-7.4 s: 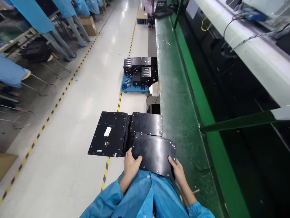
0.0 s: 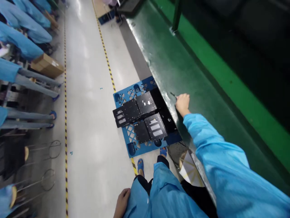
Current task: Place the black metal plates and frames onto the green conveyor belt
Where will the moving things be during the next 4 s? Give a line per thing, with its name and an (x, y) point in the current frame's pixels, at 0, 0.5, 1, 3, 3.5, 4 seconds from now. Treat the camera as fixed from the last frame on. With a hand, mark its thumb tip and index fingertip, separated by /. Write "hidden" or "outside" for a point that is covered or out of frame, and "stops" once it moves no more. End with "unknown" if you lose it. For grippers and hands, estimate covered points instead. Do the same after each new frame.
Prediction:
thin black pen-like tool: (174, 96) outside outside outside outside outside
round stool with white and yellow cushion: (191, 170) (191, 170) (191, 170) (161, 183) stops
left hand: (130, 189)/(131, 191) (122, 179)/(121, 180) (163, 178)/(162, 177) (152, 184)/(149, 181) unknown
right hand: (177, 96)/(181, 98) outside outside outside outside outside

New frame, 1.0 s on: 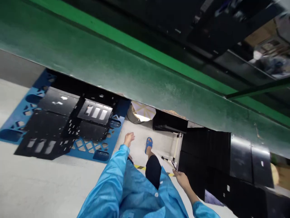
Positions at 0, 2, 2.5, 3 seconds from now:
thin black pen-like tool: (174, 168) (188, 106) stops
round stool with white and yellow cushion: (142, 112) (138, 139) stops
left hand: (134, 134)/(133, 134) (136, 148)/(133, 150) unknown
right hand: (172, 169)/(177, 178) (188, 108)/(188, 111) stops

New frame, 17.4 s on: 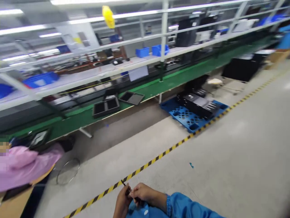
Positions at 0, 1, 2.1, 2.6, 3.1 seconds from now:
thin black pen-like tool: (127, 188) outside hidden hidden hidden
left hand: (128, 182)/(128, 189) outside outside unknown
right hand: (130, 197)/(132, 200) outside unknown

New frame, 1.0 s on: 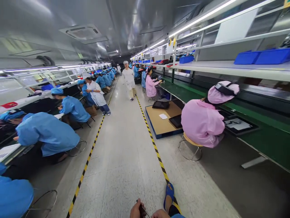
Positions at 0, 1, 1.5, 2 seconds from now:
left hand: (140, 192)/(140, 205) (134, 131)/(133, 133) unknown

